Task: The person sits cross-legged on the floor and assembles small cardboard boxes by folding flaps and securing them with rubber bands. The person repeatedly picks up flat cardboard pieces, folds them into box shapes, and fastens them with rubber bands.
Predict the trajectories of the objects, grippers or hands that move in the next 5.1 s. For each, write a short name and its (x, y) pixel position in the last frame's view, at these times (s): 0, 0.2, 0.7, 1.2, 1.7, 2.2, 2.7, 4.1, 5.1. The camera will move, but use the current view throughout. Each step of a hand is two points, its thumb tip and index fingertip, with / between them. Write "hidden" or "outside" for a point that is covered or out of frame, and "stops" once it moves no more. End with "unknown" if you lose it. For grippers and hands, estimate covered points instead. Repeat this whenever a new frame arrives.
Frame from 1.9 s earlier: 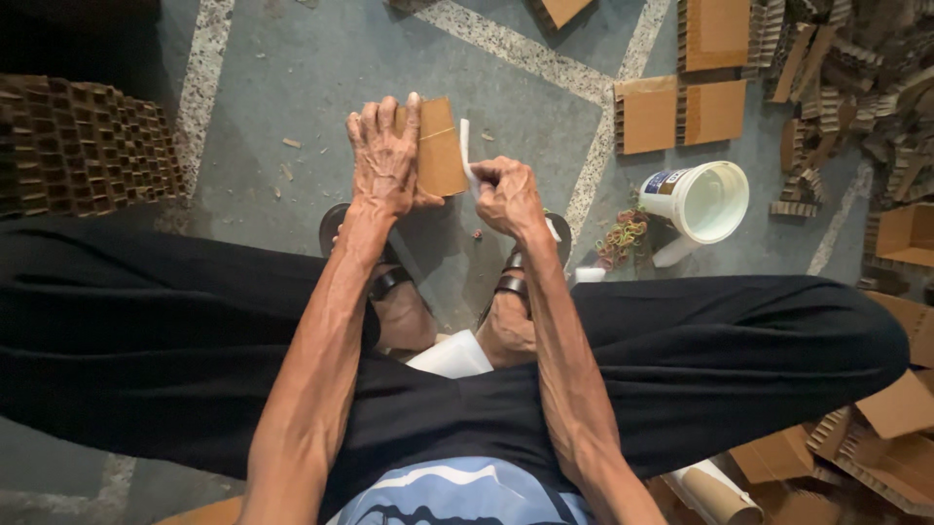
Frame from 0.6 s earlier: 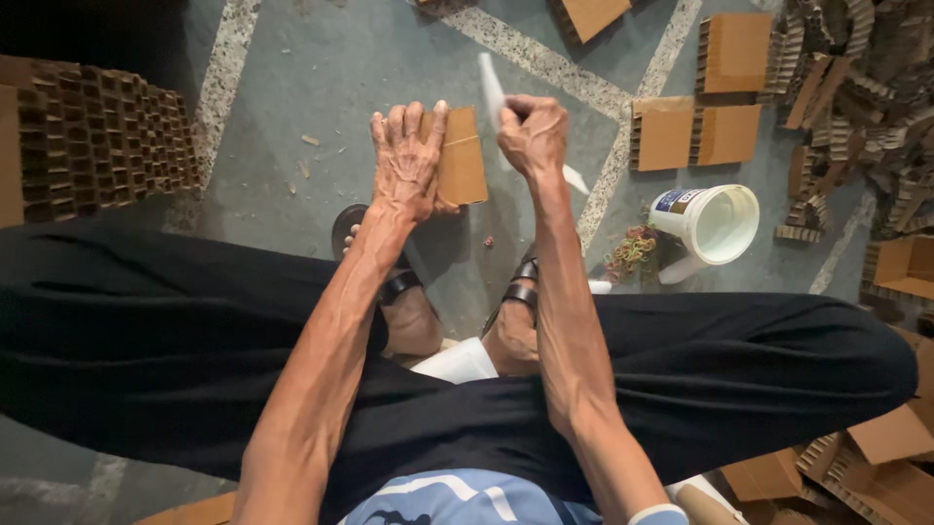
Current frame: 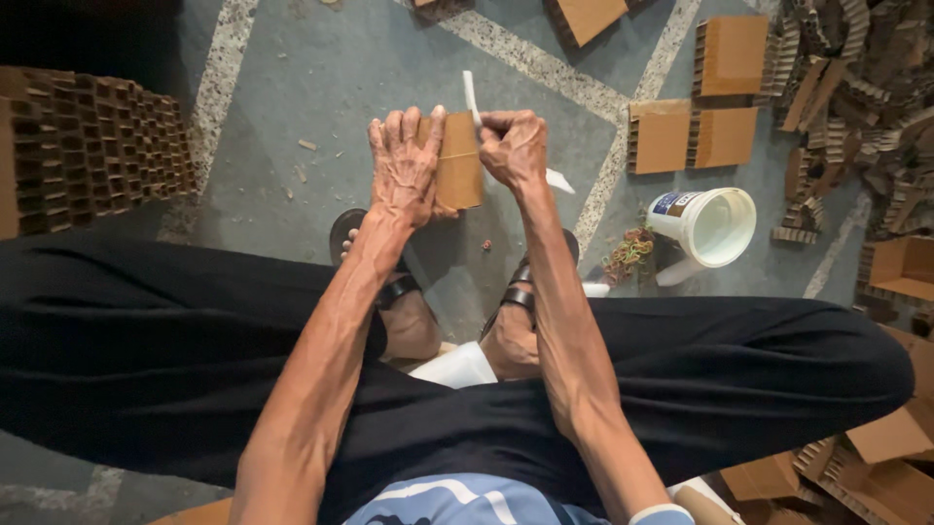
honeycomb cardboard corner box: (445, 160) (445, 159) (446, 161) (445, 160) (446, 158) (451, 171) (457, 187) stops
white foam strip: (482, 131) (482, 137) (480, 131) (480, 133) (487, 184) (496, 201) (509, 187) (512, 178) (507, 192)
left hand: (453, 215)/(438, 105) (451, 216)/(437, 107) (452, 217)/(436, 104) (449, 215)/(438, 107) (449, 215)/(435, 106) (449, 173)/(399, 165) (464, 179)/(440, 174) stops
right hand: (492, 128)/(482, 113) (489, 140)/(479, 127) (485, 130)/(476, 116) (489, 132)/(479, 116) (499, 190)/(489, 176) (505, 193)/(507, 176) (513, 189)/(514, 173) (520, 186)/(518, 166) (511, 189)/(510, 176)

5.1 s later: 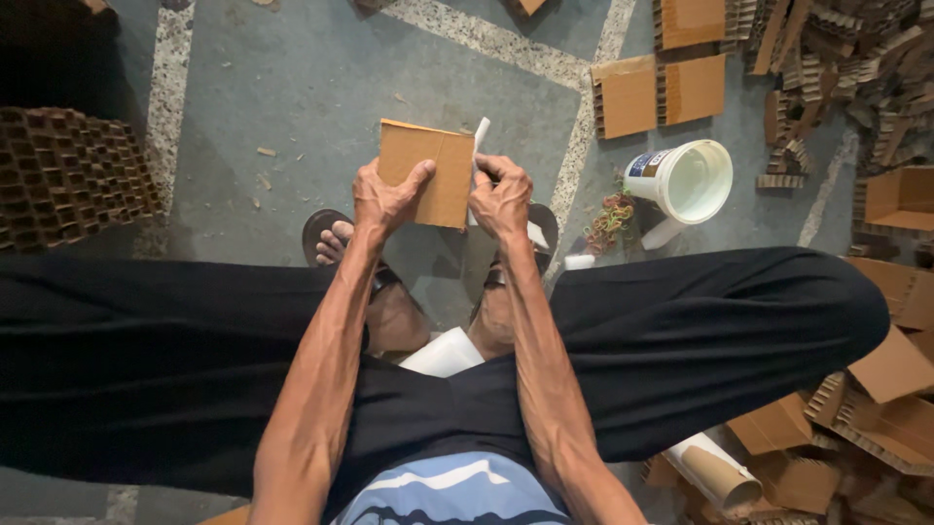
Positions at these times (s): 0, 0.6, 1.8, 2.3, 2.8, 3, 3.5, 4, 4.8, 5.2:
honeycomb cardboard corner box: (425, 172) (423, 172) (442, 127) (430, 120) (427, 119) (428, 120) (430, 121) (431, 122) (477, 148) (476, 159)
white foam strip: (476, 172) (475, 181) (503, 154) (491, 147) (490, 149) (491, 150) (495, 159) (495, 161) (612, 184) (622, 193)
left hand: (429, 165)/(411, 161) (427, 165)/(409, 162) (475, 185)/(425, 175) (471, 181)/(426, 172) (466, 178)/(426, 169) (467, 181)/(427, 166) (467, 183)/(429, 168) (467, 182)/(430, 167) (479, 210)/(427, 187) (478, 217)/(433, 193)
right hand: (479, 169)/(477, 156) (477, 182)/(474, 166) (510, 159)/(499, 130) (511, 172)/(491, 132) (505, 172)/(489, 136) (505, 169)/(490, 138) (509, 173)/(493, 143) (508, 171)/(494, 142) (539, 191)/(508, 147) (542, 201)/(510, 160)

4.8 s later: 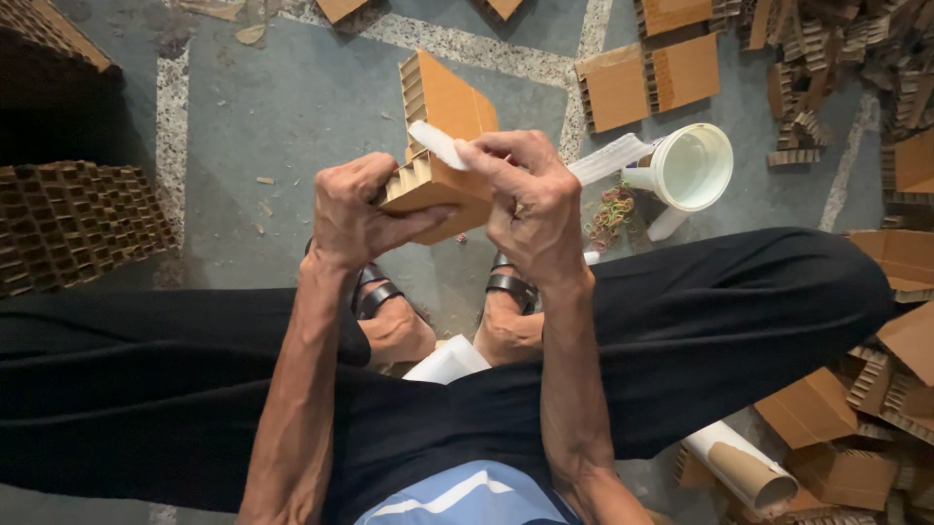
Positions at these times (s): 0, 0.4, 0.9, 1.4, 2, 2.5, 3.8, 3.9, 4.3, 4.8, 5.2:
honeycomb cardboard corner box: (442, 150) (443, 161) (438, 144) (426, 119) (422, 157) (410, 170) stops
white foam strip: (572, 172) (585, 181) (604, 181) (615, 181) (540, 160) (470, 178) (465, 156) (464, 154) (464, 149) (466, 155) (469, 164)
left hand: (451, 211)/(398, 193) (452, 218)/(405, 198) (438, 199)/(388, 185) (429, 182)/(371, 176) (428, 193)/(413, 175) (377, 220)/(376, 191) (401, 192)/(370, 163) (403, 192)/(370, 162) (405, 193)/(370, 164) (404, 190)/(365, 162) (399, 188)/(372, 161)
right hand: (503, 187)/(461, 145) (509, 196)/(469, 158) (515, 193)/(482, 164) (535, 192)/(497, 156) (551, 153)/(550, 127) (451, 176)/(470, 156) (440, 159)/(460, 151) (437, 152)/(458, 145) (437, 152)/(459, 144) (441, 165)/(464, 152) (447, 174)/(468, 156)

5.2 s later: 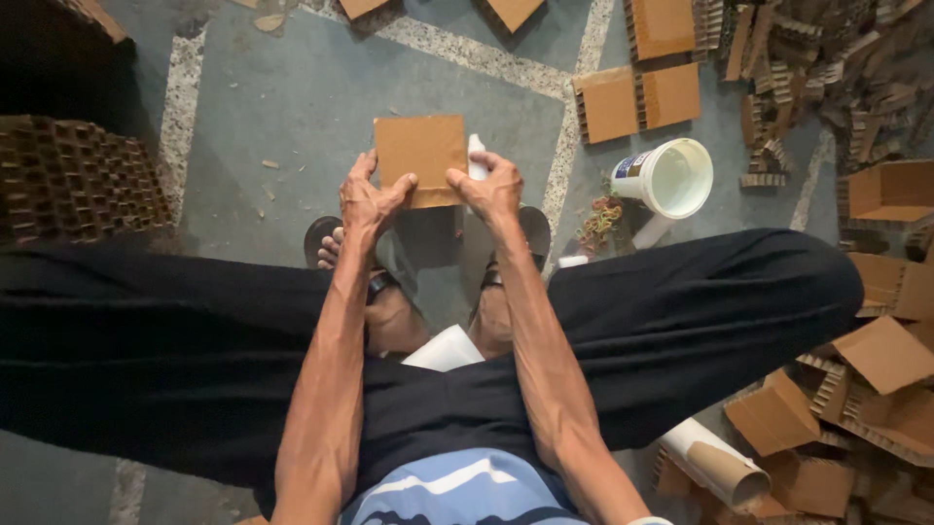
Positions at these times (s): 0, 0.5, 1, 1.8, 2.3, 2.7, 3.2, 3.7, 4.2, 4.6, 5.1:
honeycomb cardboard corner box: (420, 160) (419, 158) (422, 166) (422, 163) (428, 162) (422, 160) (422, 160) (423, 160) (418, 159) (418, 161) (412, 127)
white foam strip: (477, 163) (527, 204) (527, 196) (526, 194) (507, 243) (515, 233) (481, 217) (472, 211) (470, 206) (468, 212) (499, 190)
left hand: (410, 179)/(384, 152) (412, 180)/(375, 150) (413, 183)/(375, 154) (414, 182)/(376, 155) (419, 181)/(389, 159) (404, 173)/(373, 157) (362, 179)/(382, 187) (378, 209)/(380, 191) (384, 208)/(379, 187) (396, 210)/(382, 190) (395, 158)/(373, 139)
right hand: (456, 170)/(476, 156) (463, 187)/(454, 172) (467, 171)/(457, 160) (475, 188)/(456, 165) (456, 223)/(444, 197) (455, 211)/(443, 189) (423, 225)/(405, 201) (411, 226)/(388, 202) (412, 229)/(386, 209) (407, 227)/(387, 210) (494, 181)/(506, 158)

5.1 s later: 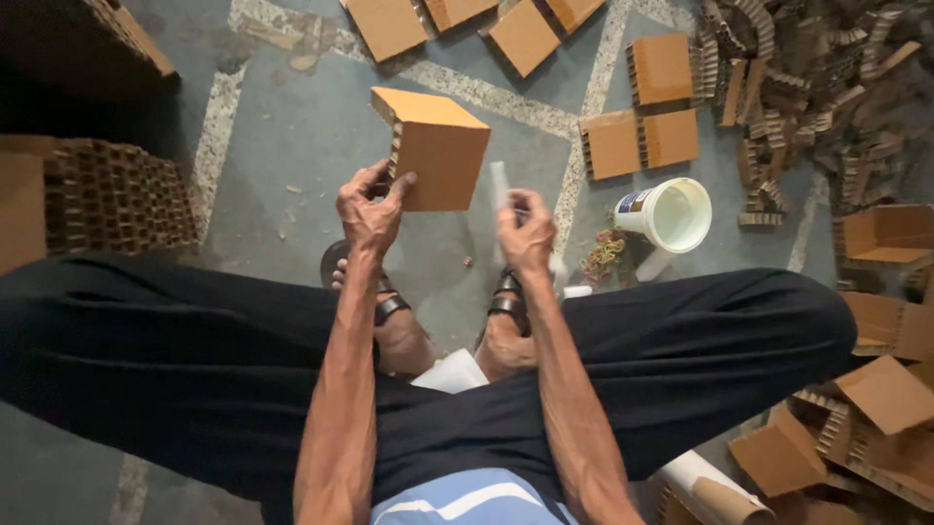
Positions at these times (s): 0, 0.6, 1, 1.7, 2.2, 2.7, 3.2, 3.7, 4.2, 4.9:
honeycomb cardboard corner box: (432, 149) (510, 174) hidden hidden hidden hidden hidden hidden hidden hidden
white foam strip: (506, 213) (481, 226) stops
three-panel honeycomb cardboard piece: (648, 118) (648, 118) (648, 118) (652, 114) (469, 97) (400, 124) (409, 157) (409, 160) (398, 158) (404, 165)
left hand: (412, 177)/(392, 160) (361, 150)/(382, 182) (370, 145)/(388, 156) (416, 165)/(420, 169) (463, 184)/(418, 126) (397, 191)/(400, 162) (399, 211)/(364, 201) (399, 223)/(378, 221) (374, 153)/(336, 125) (382, 139)/(392, 124)
right hand: (503, 203)/(515, 182) (561, 181)/(570, 188) outside (587, 146)/(623, 137) (529, 84)/(498, 125) (531, 138)/(486, 125) (460, 174)/(475, 161) (459, 183)/(470, 168) (437, 187)/(451, 163) (436, 185)/(449, 162)

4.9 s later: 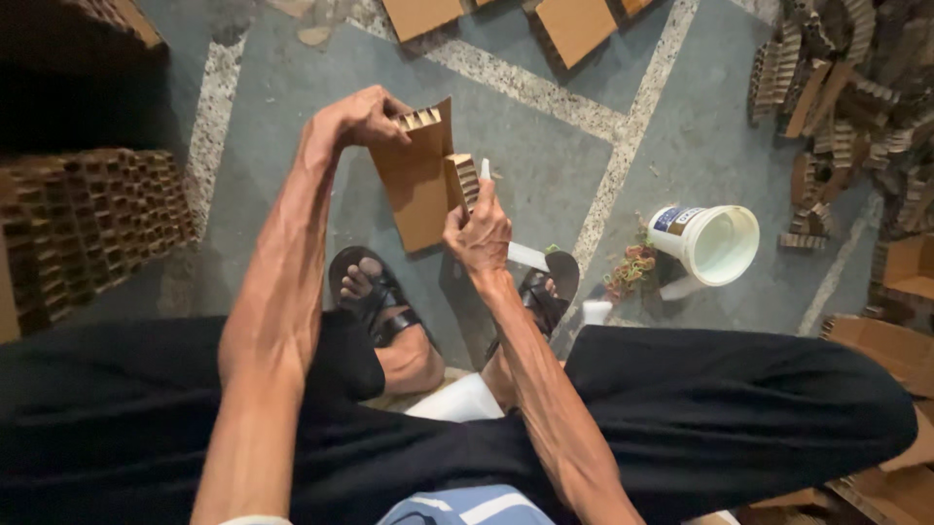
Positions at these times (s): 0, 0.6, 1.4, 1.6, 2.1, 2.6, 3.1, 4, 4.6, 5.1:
three-panel honeycomb cardboard piece: (425, 175) (432, 196) (435, 188) (457, 193) (449, 188) (444, 189) (447, 191) (449, 189) (443, 205) (427, 202)
pink rubber band: hidden hidden hidden hidden hidden hidden hidden (514, 185) (468, 187) (411, 169)
left hand: (400, 141)/(412, 120) (436, 184)/(456, 147) (469, 181)/(456, 145) (474, 177)/(451, 143) (469, 168)/(455, 137) (466, 169)/(448, 139) (470, 172)/(450, 140) (468, 172)/(445, 136) (460, 196)/(451, 177) (342, 191)/(338, 136)
right hand: (460, 208)/(477, 184) (458, 208)/(474, 182) (460, 211)/(493, 160) (483, 231)/(535, 179) (622, 239)/(641, 230) (620, 226)/(625, 228) (601, 212)/(616, 207) (520, 184)/(514, 172) (482, 192)/(486, 166) (473, 200)/(480, 130)

